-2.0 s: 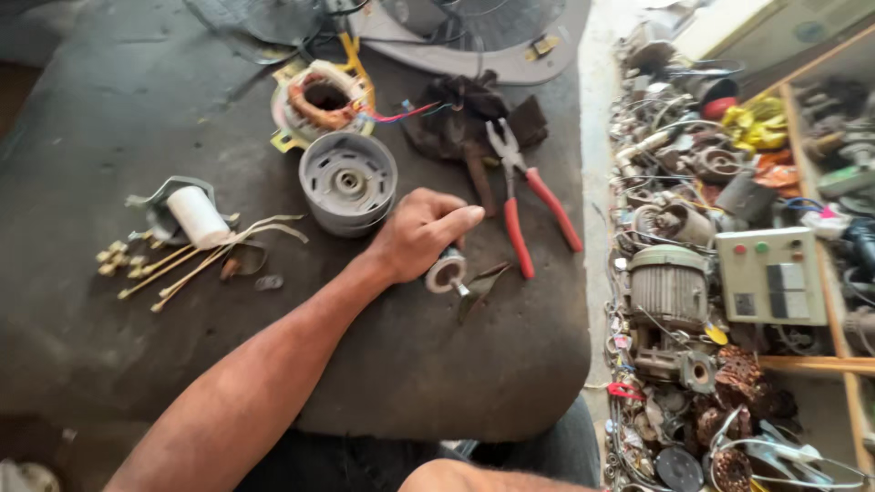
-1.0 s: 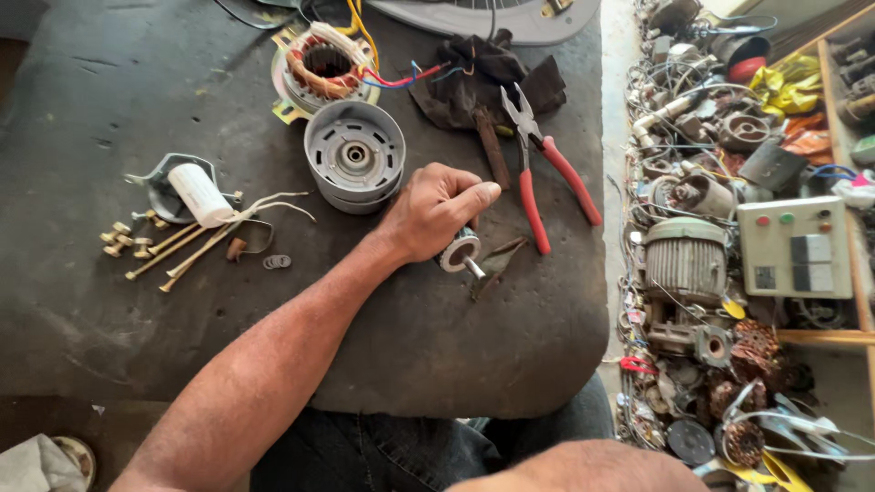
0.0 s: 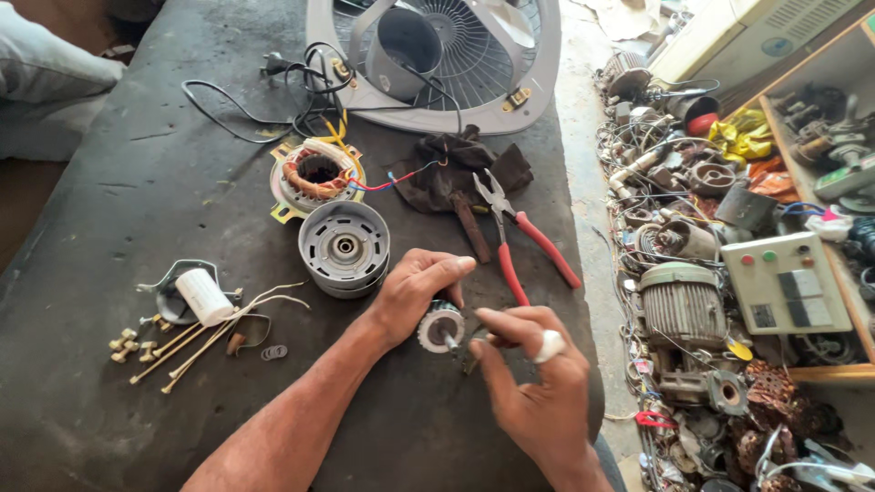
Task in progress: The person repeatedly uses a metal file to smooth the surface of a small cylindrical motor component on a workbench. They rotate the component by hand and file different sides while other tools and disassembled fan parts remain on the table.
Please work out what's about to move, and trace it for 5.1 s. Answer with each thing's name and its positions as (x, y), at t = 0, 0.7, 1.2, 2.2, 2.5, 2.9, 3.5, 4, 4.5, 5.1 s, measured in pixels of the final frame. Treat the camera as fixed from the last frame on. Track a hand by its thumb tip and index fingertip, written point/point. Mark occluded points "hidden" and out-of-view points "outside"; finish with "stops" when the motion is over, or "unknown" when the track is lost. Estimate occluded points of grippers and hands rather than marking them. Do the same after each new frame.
cylindrical motor rotor with shaft: (440, 325) (435, 327) (439, 328) (441, 336) (455, 351) (469, 399) (451, 390) (442, 401) (442, 409) (452, 408)
small brown spacer sleeve: (235, 343) (235, 343) (235, 343) (235, 343) (235, 343) (235, 343) hidden hidden (505, 411) hidden
left hand: (464, 262)/(460, 298) (460, 262)/(451, 305) (457, 261)/(451, 304) (464, 274)/(447, 305) (489, 293)/(463, 307) (477, 335)/(452, 361) (452, 323)/(434, 347) (443, 334)/(422, 357) (446, 346)/(423, 370) (453, 343)/(431, 372)
right hand: (476, 338)/(484, 306) (473, 334)/(473, 329) (477, 329)/(477, 325) (534, 369)/(545, 351) (500, 355)/(504, 332) outside (218, 410)/(227, 365) (220, 373)/(239, 340) (506, 426)/(511, 401) (490, 427)/(491, 416)

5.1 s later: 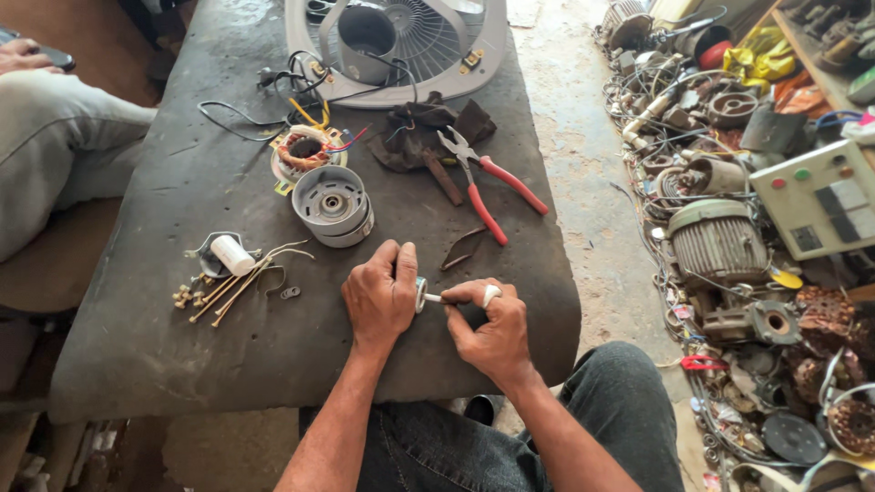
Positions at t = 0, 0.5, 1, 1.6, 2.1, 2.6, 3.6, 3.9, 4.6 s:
left hand: (408, 243)/(399, 272) (411, 242)/(401, 269) (409, 241)/(401, 267) (406, 239)/(399, 262) (404, 241)/(399, 267) (406, 239)/(401, 267) (418, 230)/(404, 232) (414, 230)/(402, 239) (405, 242)/(399, 260)
right hand: (451, 308)/(448, 296) (447, 308)/(445, 290) (449, 309)/(453, 293) (425, 295)/(430, 285) (437, 312)/(443, 293) (435, 299)/(436, 291) (306, 288)/(292, 291) (304, 286)/(274, 290) (362, 263)/(361, 249)

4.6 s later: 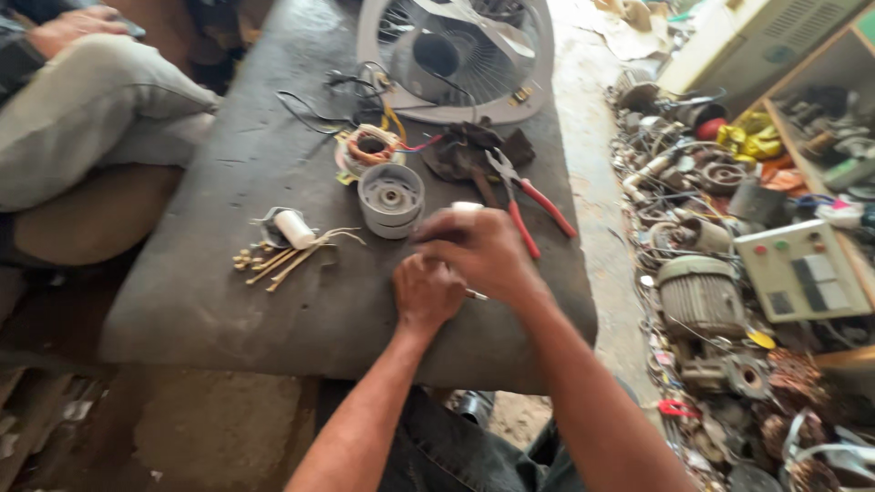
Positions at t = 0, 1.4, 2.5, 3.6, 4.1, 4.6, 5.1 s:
dark folded abrasive strip (file): (500, 256) (500, 256) (500, 256) (500, 256) (500, 256) (497, 259) (495, 286)
right hand: (428, 253)/(428, 241) (497, 302)/(494, 292) (495, 298)/(495, 281) (488, 308)/(505, 265) (489, 299)/(494, 290) (513, 270)/(503, 258) (505, 294)/(504, 286)

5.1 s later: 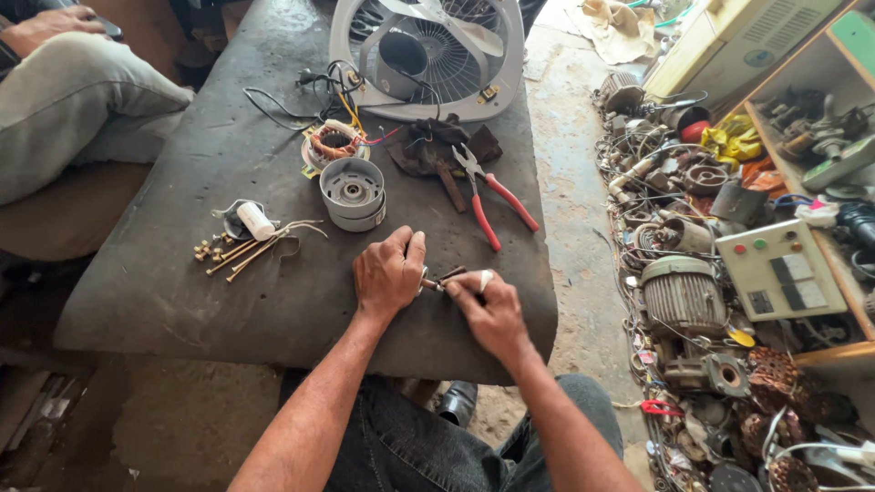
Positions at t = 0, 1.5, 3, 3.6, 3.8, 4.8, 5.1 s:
cylindrical motor rotor with shaft: (420, 280) (417, 268) (425, 272) (434, 273) (440, 270) (425, 265) (425, 263)
dark folded abrasive strip (file): (450, 279) (481, 283) (488, 266) (491, 263) (467, 277) (426, 238) (429, 237)
small brown spacer sleeve: (428, 283) (427, 258) hidden hidden hidden hidden hidden
left hand: (419, 231)/(409, 253) (422, 252)/(417, 249) (432, 289)/(431, 238) (440, 295)/(444, 254) (456, 290)/(454, 252) (442, 269)/(437, 250) (439, 268)/(433, 251)
right hand: (454, 285)/(454, 278) (504, 286)/(506, 281) (502, 273)/(504, 268) (499, 274)/(504, 276) (475, 271)/(480, 275) (440, 247)/(444, 252) (441, 248)/(443, 246)

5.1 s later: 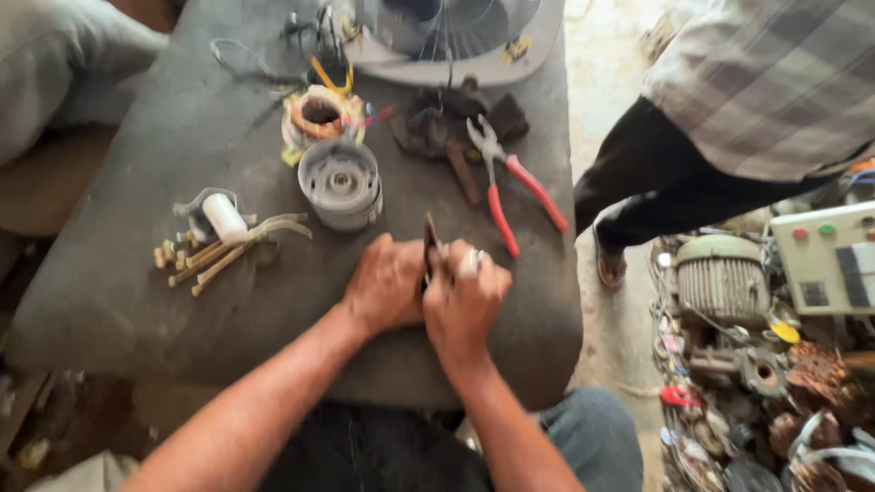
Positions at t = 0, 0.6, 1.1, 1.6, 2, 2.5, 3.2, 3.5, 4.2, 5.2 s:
dark folded abrasive strip (file): (431, 243) (438, 284) (436, 268) (432, 247) (443, 280) (445, 285) (435, 240) (434, 255) (494, 303) (433, 270)
left hand: (441, 283)/(434, 263) (440, 288)/(432, 263) (438, 290)/(429, 272) (437, 285)/(429, 270) (438, 285)/(428, 265) (441, 286)/(434, 263) (441, 283)/(431, 258) (440, 287)/(431, 271) (458, 296)/(440, 270) (436, 285)/(430, 265)
right hand: (442, 268)/(444, 265) (435, 268)/(437, 271) (440, 269)/(442, 271) (440, 266)/(445, 269) (443, 272)/(449, 275) (439, 270)/(444, 281) (444, 263)/(450, 267) (447, 268)/(454, 262) (495, 310)/(503, 313) (440, 283)/(451, 285)

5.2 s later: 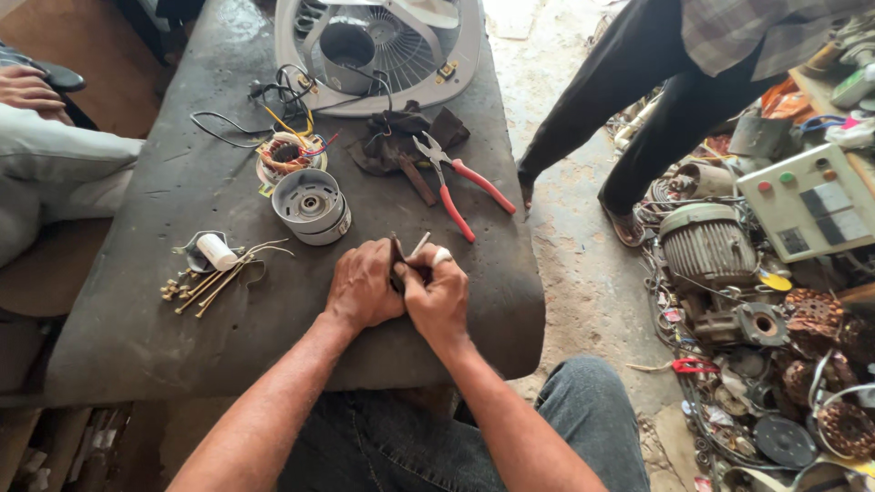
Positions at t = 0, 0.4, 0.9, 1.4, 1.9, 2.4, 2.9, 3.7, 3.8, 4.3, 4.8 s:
dark folded abrasive strip (file): (396, 257) (388, 241) (393, 229) (392, 238) (395, 253) (395, 251) (439, 253) stops
left hand: (405, 272)/(397, 256) (394, 266)/(386, 260) (403, 274)/(385, 266) (408, 267)/(397, 251) (411, 271)/(398, 251) (403, 266)/(397, 252) (422, 276)/(397, 260) stops
right hand: (402, 264)/(411, 264) (393, 254)/(402, 245) (399, 255)/(407, 259) (404, 253)/(415, 249) (404, 255)/(416, 254) (396, 257)/(406, 242) (449, 274)/(460, 243) (484, 334)/(488, 348) (489, 302)/(488, 347) (487, 320)/(494, 343) (443, 280)/(452, 260)

